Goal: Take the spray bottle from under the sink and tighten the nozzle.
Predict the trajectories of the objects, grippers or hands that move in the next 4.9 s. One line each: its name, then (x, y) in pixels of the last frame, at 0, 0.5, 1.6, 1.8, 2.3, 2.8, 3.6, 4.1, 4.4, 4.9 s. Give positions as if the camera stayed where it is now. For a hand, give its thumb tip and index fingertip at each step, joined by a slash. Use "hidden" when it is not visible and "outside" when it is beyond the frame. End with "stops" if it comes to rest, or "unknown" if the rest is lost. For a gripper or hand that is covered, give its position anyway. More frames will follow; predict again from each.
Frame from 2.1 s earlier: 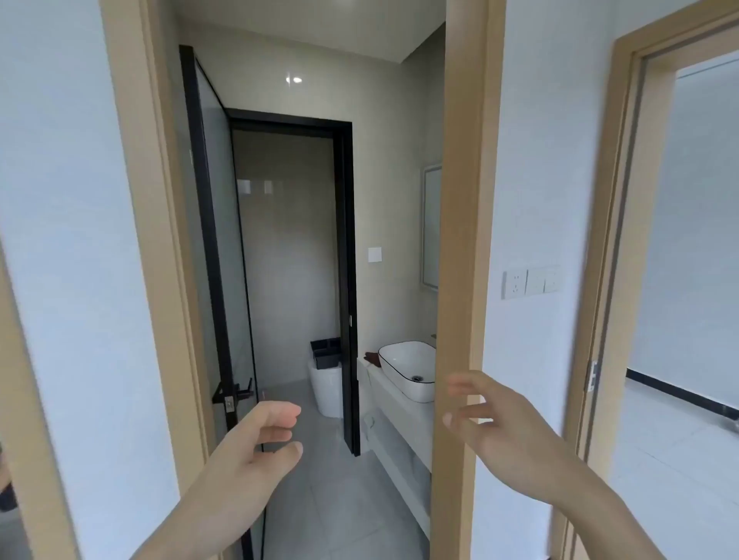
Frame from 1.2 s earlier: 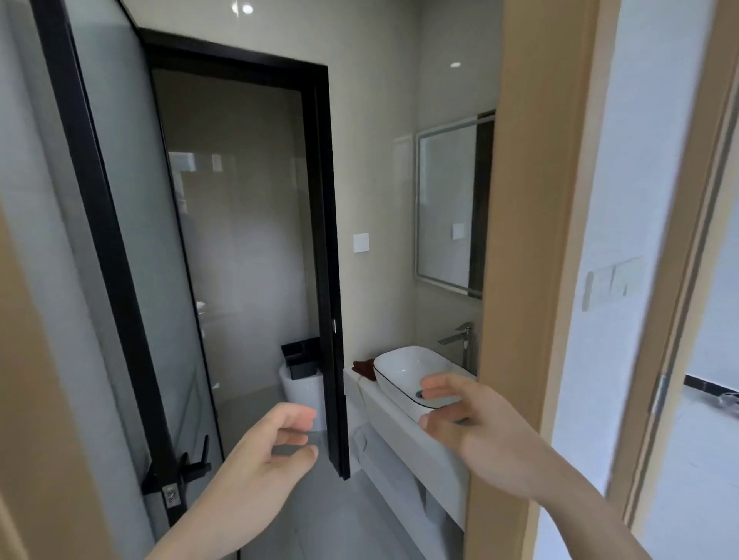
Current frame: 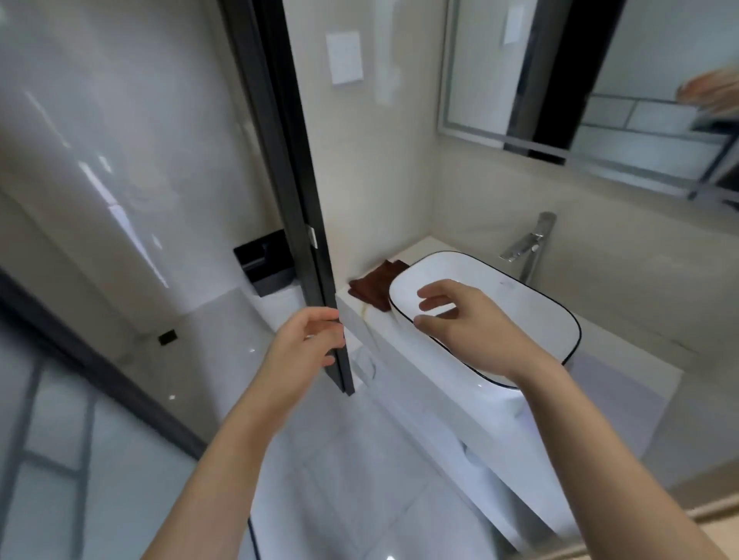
white spray bottle with green trigger: (472, 455) (472, 455) (472, 455) (472, 455) (472, 455) (489, 438) (406, 503) (451, 465) (515, 307) (497, 188)
left hand: (336, 335)/(341, 318) (405, 291)/(409, 287) (400, 399)/(416, 403) (400, 430)/(414, 434) (432, 441)/(446, 442) (492, 422)/(505, 433) (432, 496)/(427, 516) (436, 450)/(478, 453) (487, 306)/(523, 287) (485, 191)/(507, 169)
right hand: (416, 313)/(416, 290) (453, 298)/(460, 288) (416, 453)/(428, 453) (417, 471)/(428, 470) (455, 461)/(463, 460) (474, 432)/(498, 438) (429, 499)/(426, 504) (481, 451)/(477, 453) (534, 258)/(530, 287) (542, 111)/(521, 137)

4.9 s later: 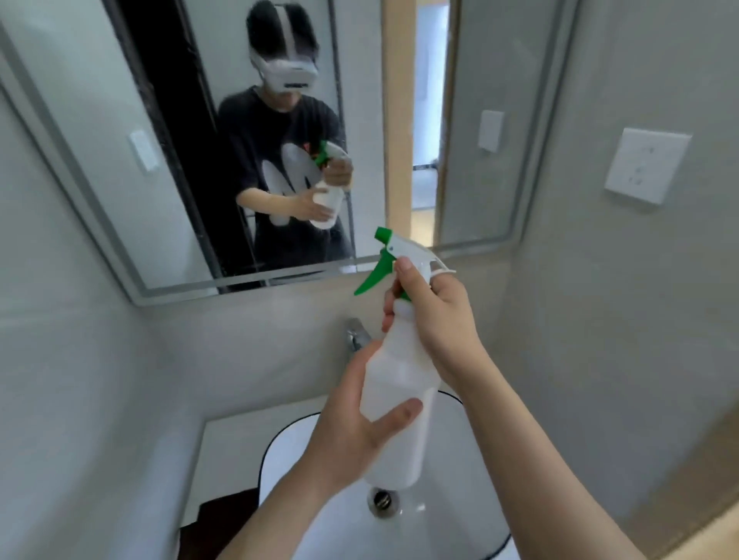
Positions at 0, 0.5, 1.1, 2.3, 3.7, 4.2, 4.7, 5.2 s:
white spray bottle with green trigger: (401, 372) (437, 313) (514, 246) (529, 267) (534, 256) (535, 265) (537, 266) (544, 265)
left hand: (423, 401)/(401, 344) (371, 211)/(373, 202) (427, 199)/(431, 192) (448, 186)/(451, 195) (431, 173)/(442, 184) (429, 192)/(439, 178) (439, 183)/(441, 172) (448, 179)/(451, 184)
right hand: (399, 260)/(391, 299) (396, 235)/(398, 286) (436, 214)/(422, 245) (440, 215)/(444, 252) (450, 197)/(456, 232) (452, 202)/(457, 240) (453, 202)/(459, 238) (447, 205)/(458, 238)

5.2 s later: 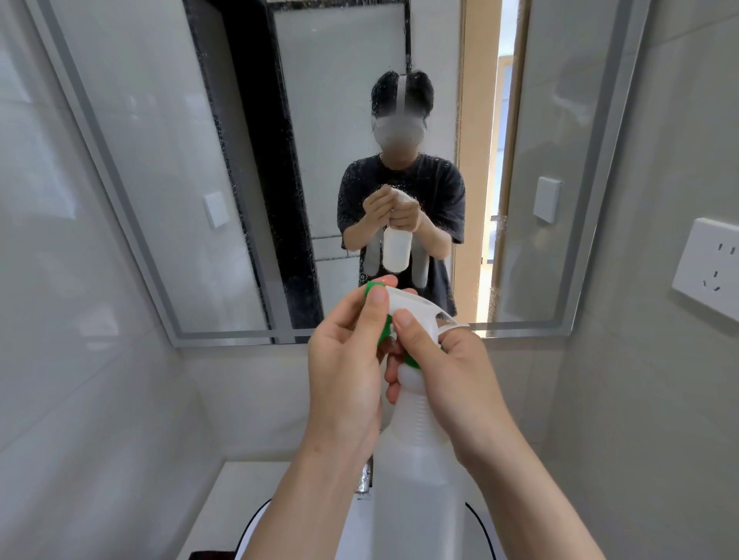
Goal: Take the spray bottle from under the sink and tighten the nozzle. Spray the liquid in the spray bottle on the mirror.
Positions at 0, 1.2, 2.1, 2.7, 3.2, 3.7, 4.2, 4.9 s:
white spray bottle with green trigger: (418, 446) (419, 430) (356, 325) (214, 327) (146, 294) (72, 169) (70, 146) (121, 137)
left hand: (387, 289)/(403, 289) (390, 279)/(407, 272) (378, 380)/(356, 304) (236, 380)/(236, 299) (133, 279)/(175, 256) (2, 27)/(61, 77) (11, 82)/(92, 108) outside/(71, 124)
right hand: (394, 313)/(394, 356) (395, 298)/(397, 343) (341, 216)/(346, 196) (208, 201)/(200, 242) (146, 159)/(139, 167) outside/(17, 27) outside outside

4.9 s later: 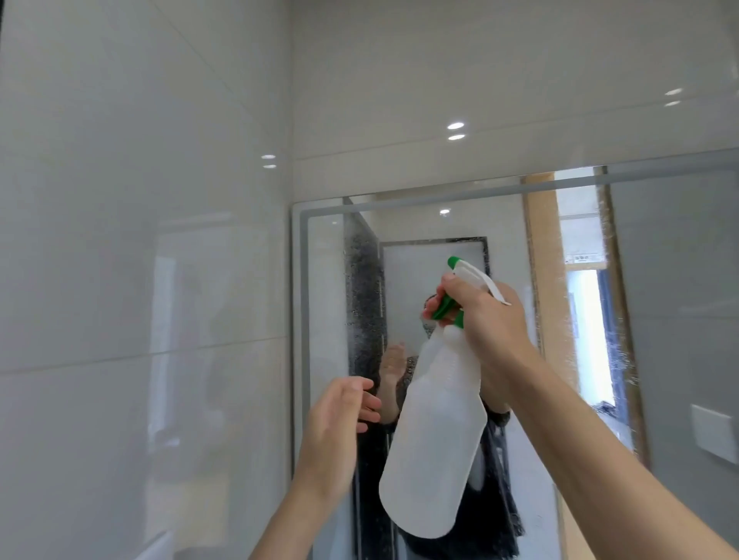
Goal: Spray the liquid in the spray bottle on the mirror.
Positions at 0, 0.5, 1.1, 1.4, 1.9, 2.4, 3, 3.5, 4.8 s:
white spray bottle with green trigger: (439, 410) (527, 469) (732, 522) outside outside outside outside outside outside
left hand: (358, 379)/(376, 386) (367, 364)/(400, 362) (492, 407)/(522, 415) (556, 422)/(588, 427) (650, 411)/(683, 418) (708, 500)/(734, 500) outside outside outside
right hand: (443, 280)/(435, 302) (527, 324)/(520, 358) (722, 353)/(731, 402) outside outside outside outside outside outside

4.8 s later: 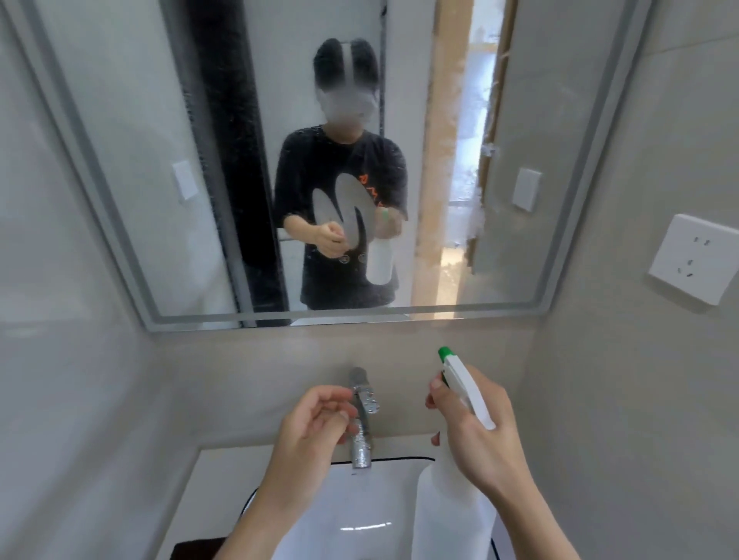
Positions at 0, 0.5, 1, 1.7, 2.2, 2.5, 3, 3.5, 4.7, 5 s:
white spray bottle with green trigger: (454, 485) (378, 461) (299, 465) (236, 471) (215, 404) (194, 362) (188, 342) (231, 281) (546, 308) (605, 310)
left hand: (347, 417)/(353, 404) (232, 449)/(243, 429) (144, 493)/(162, 478) (60, 447)/(89, 427) (57, 435)/(83, 419) (55, 424)/(68, 413) (34, 327)/(67, 310) (73, 198)/(87, 197) (341, 170)/(355, 155) (402, 189)/(413, 168)
right hand: (437, 383)/(438, 406) (351, 379)/(363, 403) (262, 377)/(281, 406) (197, 386)/(224, 407) (173, 383)/(195, 397) (155, 318)/(181, 331) (155, 241)/(188, 273) (197, 154)/(223, 191) (561, 169)/(558, 214) (633, 178)/(616, 210)

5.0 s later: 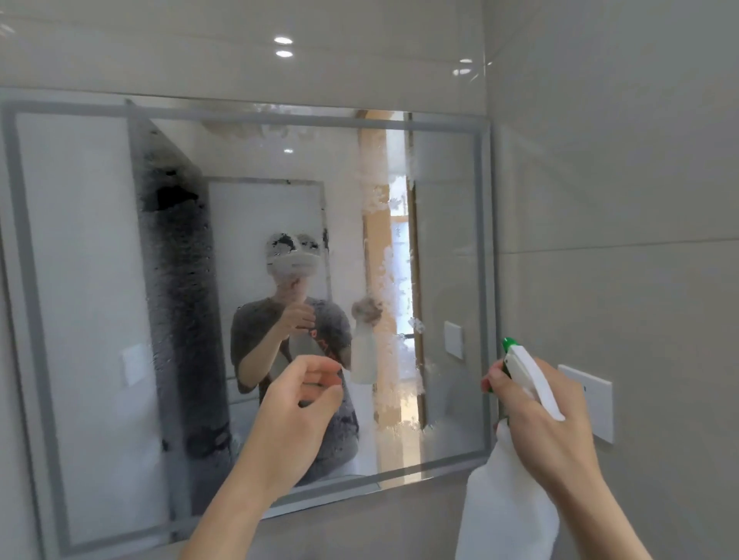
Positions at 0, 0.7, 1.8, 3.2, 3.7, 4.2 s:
white spray bottle with green trigger: (509, 483) (384, 458) outside outside outside outside
left hand: (336, 390)/(343, 373) (201, 401)/(207, 370) outside/(23, 464) outside outside outside
right hand: (497, 370)/(493, 394) (369, 357)/(367, 387) (146, 479)/(167, 509) outside outside outside

